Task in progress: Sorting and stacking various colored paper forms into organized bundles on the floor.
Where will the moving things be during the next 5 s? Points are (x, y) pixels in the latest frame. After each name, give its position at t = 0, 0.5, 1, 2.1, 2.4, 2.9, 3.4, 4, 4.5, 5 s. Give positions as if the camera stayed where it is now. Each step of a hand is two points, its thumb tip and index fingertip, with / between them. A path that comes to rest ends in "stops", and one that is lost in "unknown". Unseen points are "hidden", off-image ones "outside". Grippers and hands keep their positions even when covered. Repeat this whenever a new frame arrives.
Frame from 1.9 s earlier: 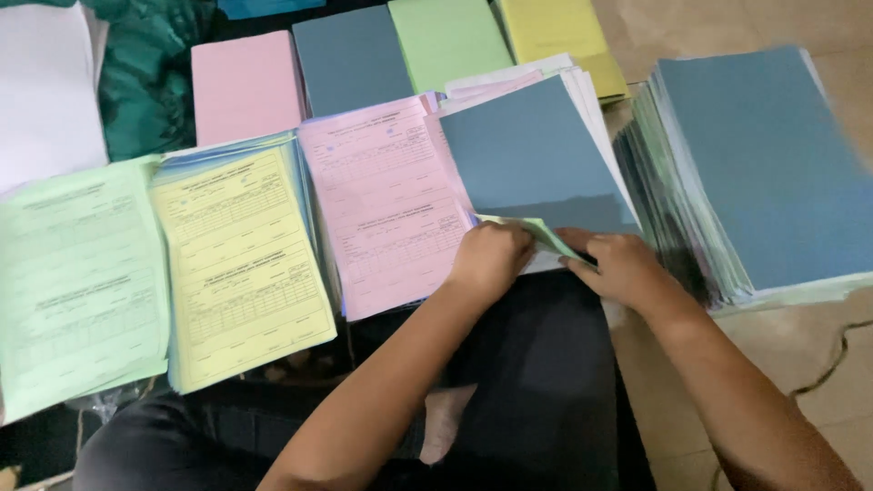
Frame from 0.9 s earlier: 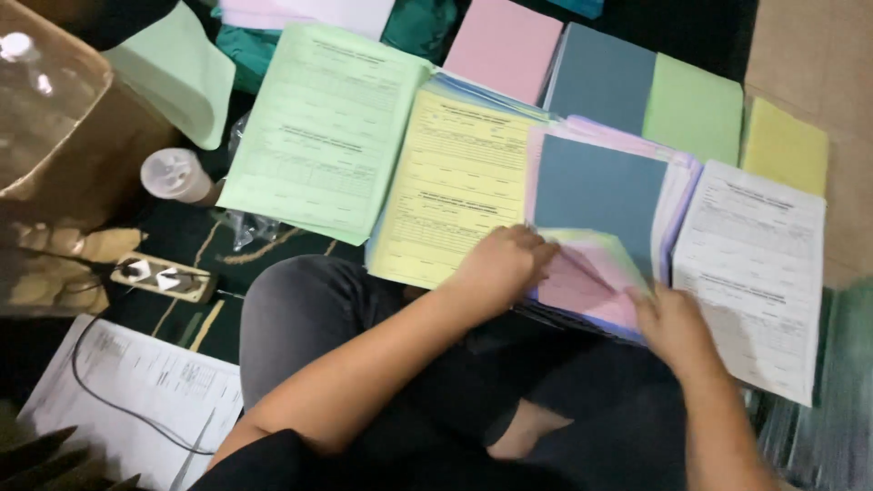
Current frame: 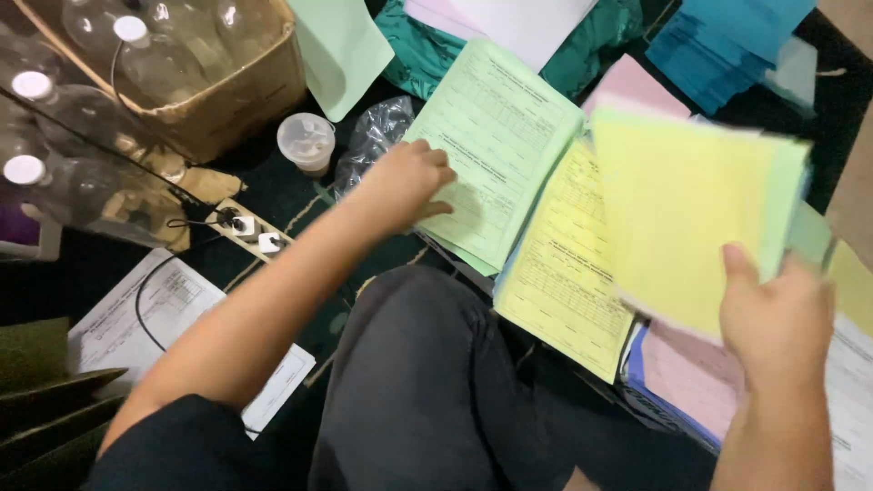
bundle of colored forms with a blue top sheet: (696, 218) (488, 145) (526, 161) outside (846, 403) (836, 399) (738, 315) (720, 298) (572, 246) (567, 250)
left hand: (445, 217)/(451, 186) (401, 230)/(405, 218) (542, 227)/(573, 214) (806, 481)/(799, 476) (745, 479)/(745, 460) (791, 450)/(787, 445) (630, 401)/(629, 382) (600, 339)/(595, 328) (497, 350)/(494, 324) (511, 331)/(504, 321)
right hand: (728, 260)/(743, 267) (472, 227)/(460, 211) (545, 206)/(542, 216) outside (815, 486)/outside outside (745, 408)/(716, 374) (765, 375)/(770, 380) (567, 345)/(550, 316) (534, 335)/(541, 311)

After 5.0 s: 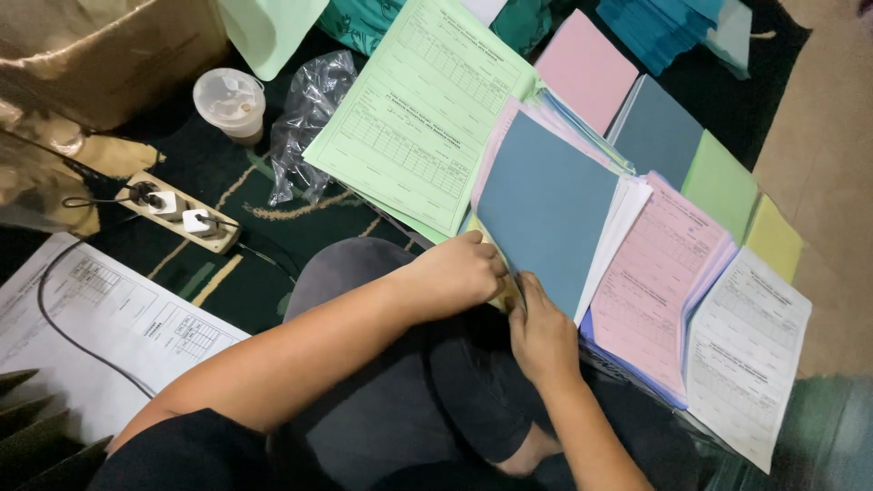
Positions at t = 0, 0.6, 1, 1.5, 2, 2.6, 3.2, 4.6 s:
bundle of colored forms with a blue top sheet: (548, 215) (548, 53) (480, 113) (485, 140) outside (789, 392) (807, 414) (677, 278)
left hand: (492, 292)/(485, 282) (392, 211)/(396, 186) (393, 204)/(393, 197) (480, 204)/(488, 197) (768, 465)/(772, 464) (688, 453)/(686, 427) (723, 441)/(715, 446) (611, 377)/(611, 356)
right hand: (513, 297)/(520, 275) (529, 160)/(526, 150) (446, 195)/(446, 193) (478, 194)/(478, 203) outside (757, 464)/(744, 467) (770, 475)/(750, 472) (685, 376)/(663, 349)

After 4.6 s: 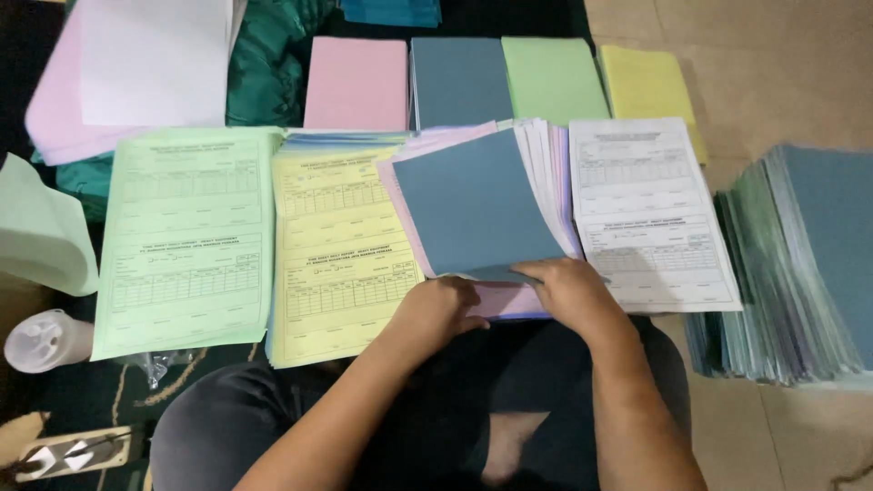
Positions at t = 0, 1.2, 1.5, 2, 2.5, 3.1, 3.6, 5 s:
bundle of colored forms with a blue top sheet: (480, 205) (507, 212) (506, 214) (539, 193) (315, 245) (353, 238) (166, 207) (837, 146)
left hand: (480, 329)/(474, 309) (489, 297)/(484, 296) (490, 290)/(491, 284) (327, 368)/(310, 336) (306, 371)/(295, 357) (204, 349)/(205, 343) (169, 357)/(166, 332) (675, 352)/(675, 337)
right hand: (543, 283)/(516, 271) (537, 290)/(550, 303) (537, 302)/(550, 299) (593, 243)/(613, 236) (377, 325)/(354, 306) (409, 301)/(428, 296) (213, 272)/(205, 260) outside

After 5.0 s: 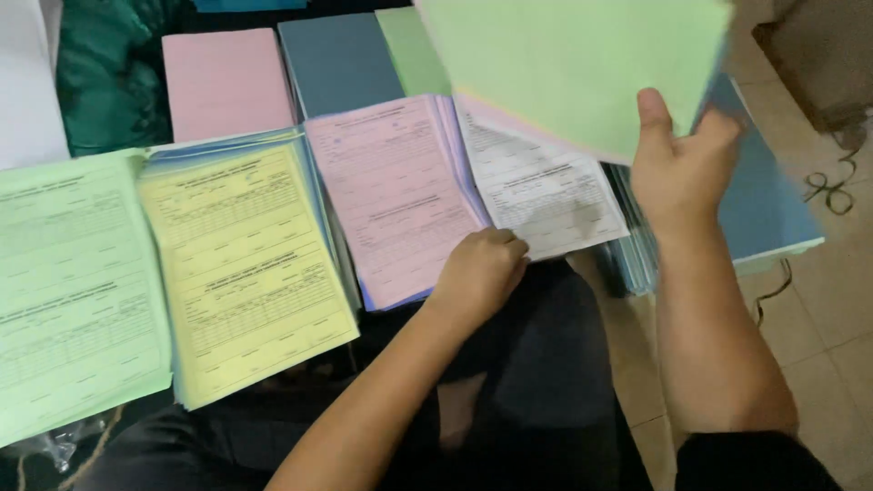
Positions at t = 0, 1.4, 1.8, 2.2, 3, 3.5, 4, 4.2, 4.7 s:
bundle of colored forms with a blue top sheet: (573, 68) (537, 158) (389, 163) (360, 200) (157, 277) (127, 152) outside outside (6, 275)
left hand: (520, 267)/(517, 254) (444, 263)/(432, 255) (380, 313)/(375, 301) (353, 288)/(353, 295) (169, 392)/(165, 405) (26, 412)/outside (13, 434)/(3, 416) (8, 432)/(1, 413) outside
right hand: (642, 105)/(652, 100) (602, 204)/(609, 198) (452, 232)/(419, 219) (425, 273)/(414, 252) (227, 370)/(220, 340) (184, 171)/(202, 150) (81, 344)/(90, 336) (78, 351)/(93, 341) (76, 360)/(92, 346)

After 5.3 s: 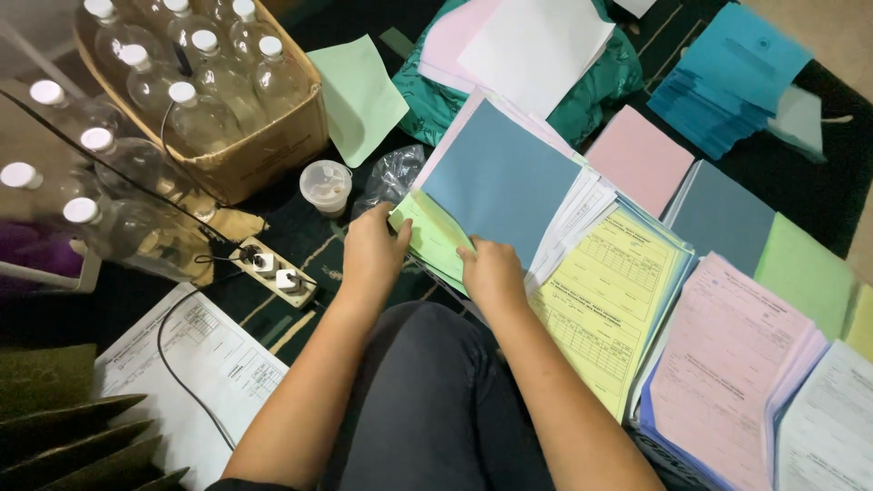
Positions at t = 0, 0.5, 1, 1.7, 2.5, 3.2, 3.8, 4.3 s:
bundle of colored forms with a blue top sheet: (502, 184) (500, 181) (497, 181) (497, 183) (504, 182) outside (862, 453) outside
left hand: (405, 224)/(390, 210) (402, 230)/(398, 209) (395, 225)/(389, 199) (392, 220)/(387, 215) (416, 202)/(414, 203) outside outside outside/(802, 489)
right hand: (464, 251)/(472, 245) (464, 248)/(473, 243) (460, 250)/(470, 242) (459, 250)/(465, 245) (463, 251)/(468, 249) outside outside outside

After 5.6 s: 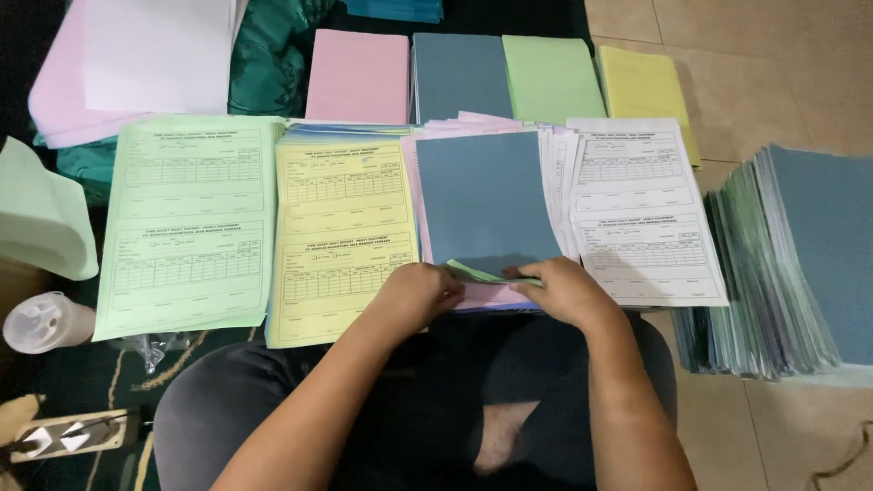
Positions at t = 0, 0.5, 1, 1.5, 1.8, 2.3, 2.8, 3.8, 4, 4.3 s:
bundle of colored forms with a blue top sheet: (488, 202) (477, 202) (442, 187) (298, 235) (300, 236) (300, 234) (303, 236) (334, 220) (339, 223) (347, 223)
left hand: (454, 300)/(457, 297) (456, 280)/(453, 276) (306, 353)/(290, 324) (295, 344)/(281, 338) (296, 345)/(287, 336) (293, 341)/(289, 336) (294, 342)/(290, 336) (263, 321)/(267, 309) (276, 318)/(270, 306) (279, 318)/(274, 302)
right hand: (516, 287)/(520, 275) (511, 288)/(522, 278) (488, 230)/(482, 210) (338, 315)/(333, 303) (341, 315)/(339, 303) (339, 318)/(332, 305) (338, 338)/(333, 309) (368, 301)/(385, 309) (366, 302)/(383, 310) (356, 305)/(364, 307)

